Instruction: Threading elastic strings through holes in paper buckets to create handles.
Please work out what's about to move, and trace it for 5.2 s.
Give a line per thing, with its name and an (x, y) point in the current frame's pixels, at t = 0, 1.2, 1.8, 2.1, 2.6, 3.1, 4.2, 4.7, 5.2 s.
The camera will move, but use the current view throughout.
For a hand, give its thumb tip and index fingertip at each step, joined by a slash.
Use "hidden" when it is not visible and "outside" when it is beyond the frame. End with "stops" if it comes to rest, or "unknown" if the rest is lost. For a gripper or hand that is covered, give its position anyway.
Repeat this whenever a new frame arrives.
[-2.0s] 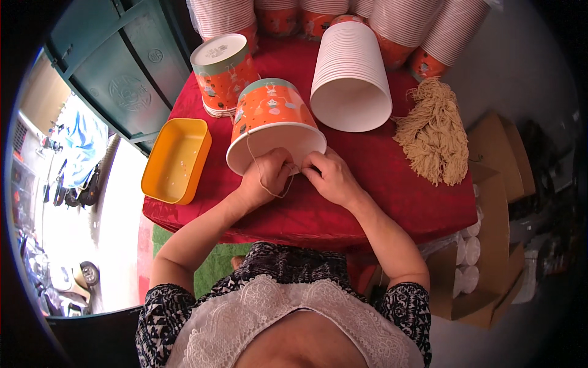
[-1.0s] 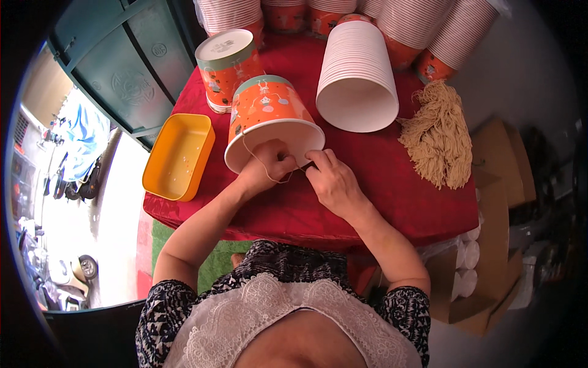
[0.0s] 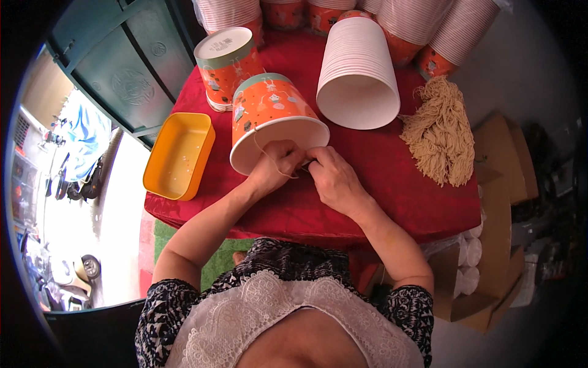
tan elastic string: (278, 167) (288, 153) (293, 158) (296, 166) (299, 168) (292, 159) (290, 160) (282, 163) (282, 161)
left hand: (303, 151)/(300, 160) (307, 152)/(302, 161) (305, 169)/(306, 163) (303, 161)/(301, 159) (301, 157)/(301, 159) (306, 158)/(304, 159) (297, 152)/(301, 151) (292, 160)/(292, 154) (294, 164)/(293, 160)
right hand: (318, 173)/(315, 170) (312, 176)/(319, 167) (315, 166)/(319, 165) (318, 188)/(321, 184) (327, 162)/(327, 164) (311, 166)/(311, 154) (307, 157)/(309, 157) stops

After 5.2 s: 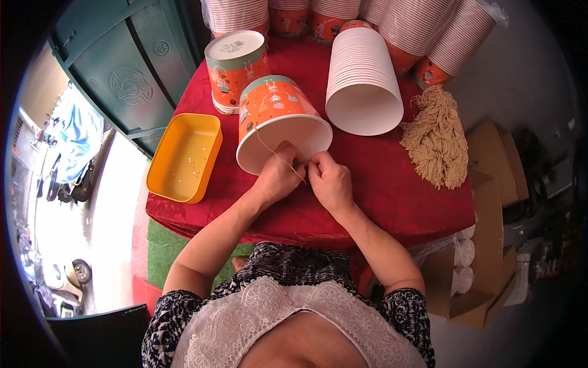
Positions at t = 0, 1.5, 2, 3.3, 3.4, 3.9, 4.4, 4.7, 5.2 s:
orange printed paper bucket: (281, 122) (288, 123) (288, 122) (284, 122) (286, 123) (292, 122) (302, 80) (282, 77) (294, 102)
tan elastic string: (288, 165) (292, 171) (291, 171) (289, 166) (289, 164) (298, 170) (311, 170) (291, 172) (298, 178)
left hand: (300, 168)/(299, 164) (298, 169)/(298, 164) (300, 170)/(300, 165) (293, 160)/(289, 153) (294, 159)/(291, 152) (294, 171)/(296, 165) (202, 100)/(224, 97) (215, 92)/(250, 85) (250, 143)/(263, 101)
right hand: (311, 163)/(314, 161) (310, 163)/(309, 163) (310, 163)/(309, 162) (317, 179)/(313, 177) (317, 177)/(314, 175) (330, 148)/(335, 156) (358, 115)/(356, 122) (351, 105)/(351, 105) (324, 118)/(333, 113)

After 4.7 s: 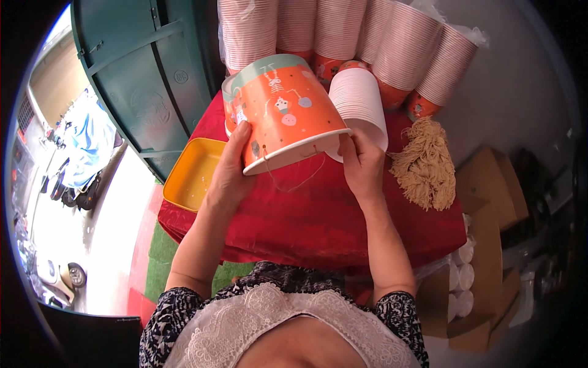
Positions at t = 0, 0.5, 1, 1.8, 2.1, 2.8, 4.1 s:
orange printed paper bucket: (285, 112) (294, 133) (292, 136) (286, 129) (288, 131) (278, 132) (189, 75)
tan elastic string: (289, 190) (296, 195) (304, 209) (282, 164) (290, 170) (303, 179) (208, 110)
left hand: (232, 120)/(259, 118) (258, 159)/(269, 131) (252, 165)/(269, 138) (248, 141)/(271, 134) (255, 144)/(276, 133) (257, 154)/(256, 138) (183, 85)/(168, 80)
right hand: (340, 135)/(340, 136) (319, 147)/(327, 144) (322, 151)/(327, 147) (309, 167)/(301, 154) (297, 175)/(288, 162) (298, 181)/(301, 185) (326, 165)/(319, 167)

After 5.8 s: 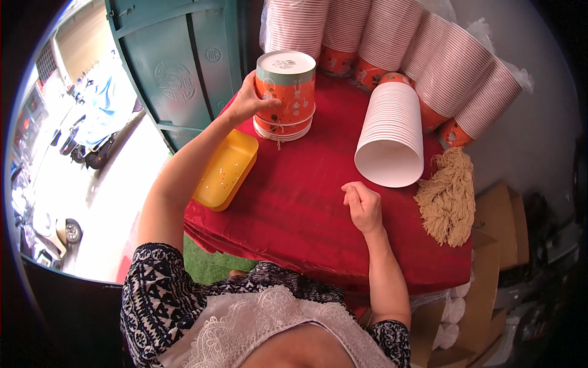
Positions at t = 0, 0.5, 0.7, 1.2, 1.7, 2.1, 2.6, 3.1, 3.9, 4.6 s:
orange printed paper bucket: (389, 162) (389, 162) (389, 162) (389, 162) (389, 162) (389, 162) (389, 162) (389, 162) (385, 162) (380, 203)
left hand: (283, 102)/(264, 70) (282, 108)/(265, 74) (283, 109)/(267, 75) (283, 111)/(269, 77) (274, 63)/(254, 42) (317, 84)/(290, 57) (312, 71)/(290, 48) (350, 144)/(346, 134) (351, 148)/(348, 147) (341, 177)/(346, 160)
right hand: (349, 185)/(345, 189) (349, 186)/(345, 189) (349, 186)/(345, 190) (348, 187)/(344, 190) (349, 187)/(345, 190) (345, 188)/(341, 190) (358, 183)/(358, 184) (410, 172)/(420, 171) (410, 176)/(415, 176) (416, 201)/(413, 206)

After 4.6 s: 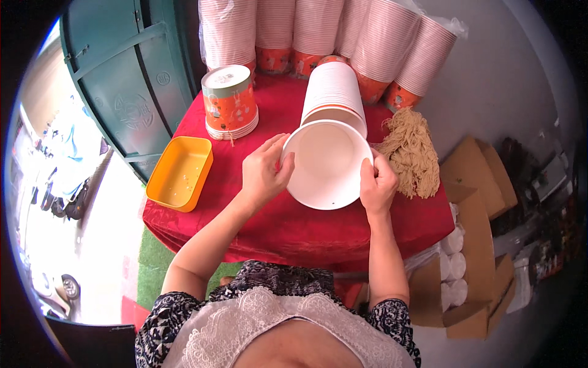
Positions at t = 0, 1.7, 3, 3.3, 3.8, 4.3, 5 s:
orange printed paper bucket: (327, 165) (298, 174) (318, 171) (309, 173) (275, 157) (263, 159) (263, 159)
left hand: (289, 153)/(290, 137) (286, 205)/(284, 183) (289, 209)/(286, 203) (284, 208)/(281, 202) (174, 172)/(171, 173) (171, 166)/(173, 159) (208, 184)/(211, 183)
right hand: (367, 159)/(367, 164) (313, 205)/(315, 194) (290, 216)/(298, 209) (290, 215)/(296, 206) (285, 191)/(284, 183) (321, 190)/(325, 180) (391, 167)/(391, 165)

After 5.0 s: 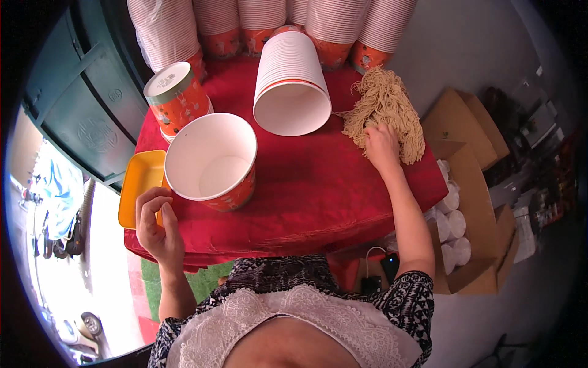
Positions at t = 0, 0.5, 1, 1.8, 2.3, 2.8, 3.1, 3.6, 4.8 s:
tan elastic string: hidden hidden hidden hidden hidden hidden (377, 135) (340, 171) (324, 186)
left hand: (164, 203)/(167, 201) (174, 206)/(178, 204) (167, 211)/(170, 207) (197, 236)/(201, 236) (222, 239)/(222, 238) (229, 235)/(230, 236) (228, 233)/(230, 235) (261, 227)/(261, 228) (258, 217)/(256, 225)
right hand: (368, 134)/(368, 132) (365, 137)/(367, 137) (371, 136)/(369, 132) (365, 143)/(364, 138) (371, 138)/(369, 132) (367, 135)/(368, 133) (380, 134)/(378, 137) (299, 204)/(298, 201) (268, 223)/(273, 222)

